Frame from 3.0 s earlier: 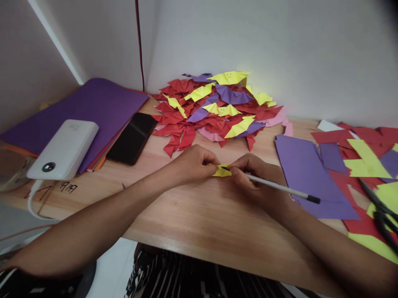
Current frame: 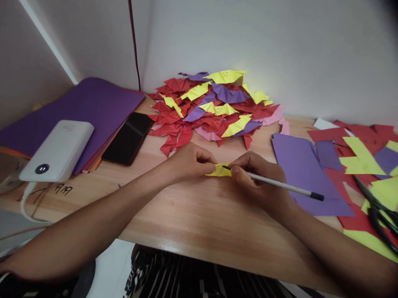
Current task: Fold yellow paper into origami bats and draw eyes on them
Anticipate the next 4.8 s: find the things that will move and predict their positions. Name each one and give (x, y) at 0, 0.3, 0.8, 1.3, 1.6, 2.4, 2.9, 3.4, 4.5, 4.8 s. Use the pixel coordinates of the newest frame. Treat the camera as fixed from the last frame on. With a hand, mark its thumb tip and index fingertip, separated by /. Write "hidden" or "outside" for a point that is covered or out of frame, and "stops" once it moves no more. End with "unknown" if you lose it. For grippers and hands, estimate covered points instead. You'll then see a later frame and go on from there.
white pen with black ends: (275, 183) (274, 182) (274, 183) (284, 177) (277, 174) (275, 186) stops
right hand: (234, 169)/(234, 172) (234, 169)/(234, 173) (234, 169)/(234, 173) (241, 164)/(240, 167) (240, 160)/(237, 161) (233, 170)/(233, 174) stops

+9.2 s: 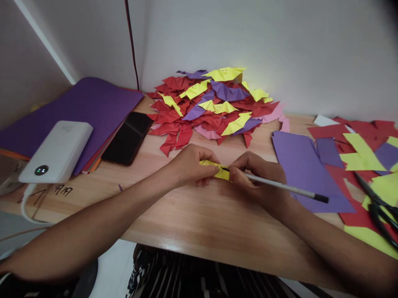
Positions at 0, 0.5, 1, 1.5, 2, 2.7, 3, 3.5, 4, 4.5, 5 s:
yellow origami bat: (220, 171) (220, 170) (221, 169) (220, 168) (219, 168) (219, 168) (219, 168) (221, 168) (221, 169) (221, 168) (219, 159)
white pen with black ends: (276, 183) (276, 183) (279, 184) (279, 186) (275, 185) (274, 184) (274, 184) (284, 184) (279, 183) (278, 184) (262, 180)
left hand: (217, 171)/(220, 172) (217, 171)/(220, 172) (218, 173)/(222, 173) (222, 172)/(223, 171) (222, 173)/(222, 172) (222, 172)/(223, 173) (222, 172)/(222, 173) (220, 171)/(223, 170) (220, 171)/(224, 170) (220, 171)/(224, 169) (222, 163)/(223, 160)
right hand: (233, 170)/(235, 176) (234, 170)/(236, 175) (235, 169)/(237, 174) (234, 170)/(235, 174) (233, 170)/(233, 174) (232, 170)/(234, 174) (232, 169)/(234, 175) (238, 168)/(240, 172) (235, 169)/(236, 173) (235, 169)/(237, 173) (229, 164)/(234, 155)

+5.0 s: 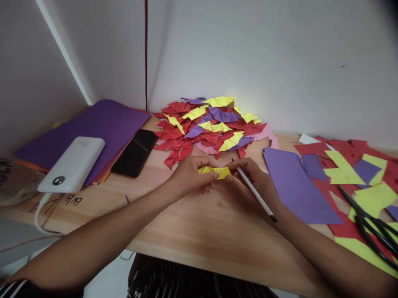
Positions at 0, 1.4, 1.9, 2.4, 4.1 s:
yellow origami bat: (217, 172) (212, 139) (214, 126) stops
white pen with black ends: (255, 191) (267, 188) (271, 199) (274, 208) (327, 174)
left hand: (219, 176)/(220, 173) (200, 142)/(196, 138) (216, 138)/(209, 136) (224, 155)/(230, 155) (235, 170)/(235, 176)
right hand: (226, 176)/(230, 169) (242, 165)/(244, 163) (242, 173)/(239, 173) (246, 178)/(239, 177) unknown

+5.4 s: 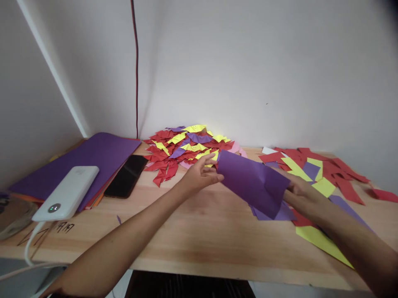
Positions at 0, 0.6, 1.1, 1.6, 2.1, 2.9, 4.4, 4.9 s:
purple paper square: (252, 182) (214, 183) (210, 182) (206, 190) (201, 196) (198, 188) stops
left hand: (222, 177)/(219, 157) (208, 175)/(206, 174) (199, 171)/(198, 174) (198, 178)/(196, 183) (192, 189)/(190, 193) (198, 202)/(195, 209) (199, 198)/(193, 206) (197, 199)/(190, 207)
right hand: (263, 186)/(260, 188) (229, 175)/(229, 181) (235, 170)/(236, 178) (232, 188)/(220, 185) (226, 195)/(219, 196) (227, 195)/(221, 197) (226, 188)/(227, 194) (224, 187)/(230, 193)

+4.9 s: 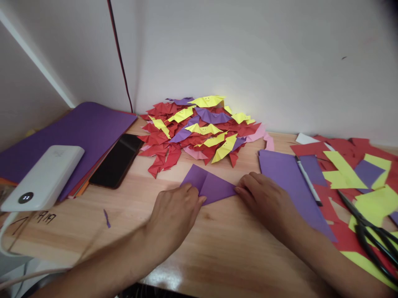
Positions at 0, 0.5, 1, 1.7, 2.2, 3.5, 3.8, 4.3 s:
left hand: (201, 198)/(191, 205) (200, 196)/(193, 205) (198, 196)/(193, 201) (198, 194)/(192, 199) stops
right hand: (238, 186)/(244, 193) (236, 185)/(244, 192) (236, 184)/(244, 191) (241, 185)/(245, 193) (242, 185)/(243, 190) (229, 222)/(228, 198) (236, 220)/(236, 198) (235, 215)/(231, 196)

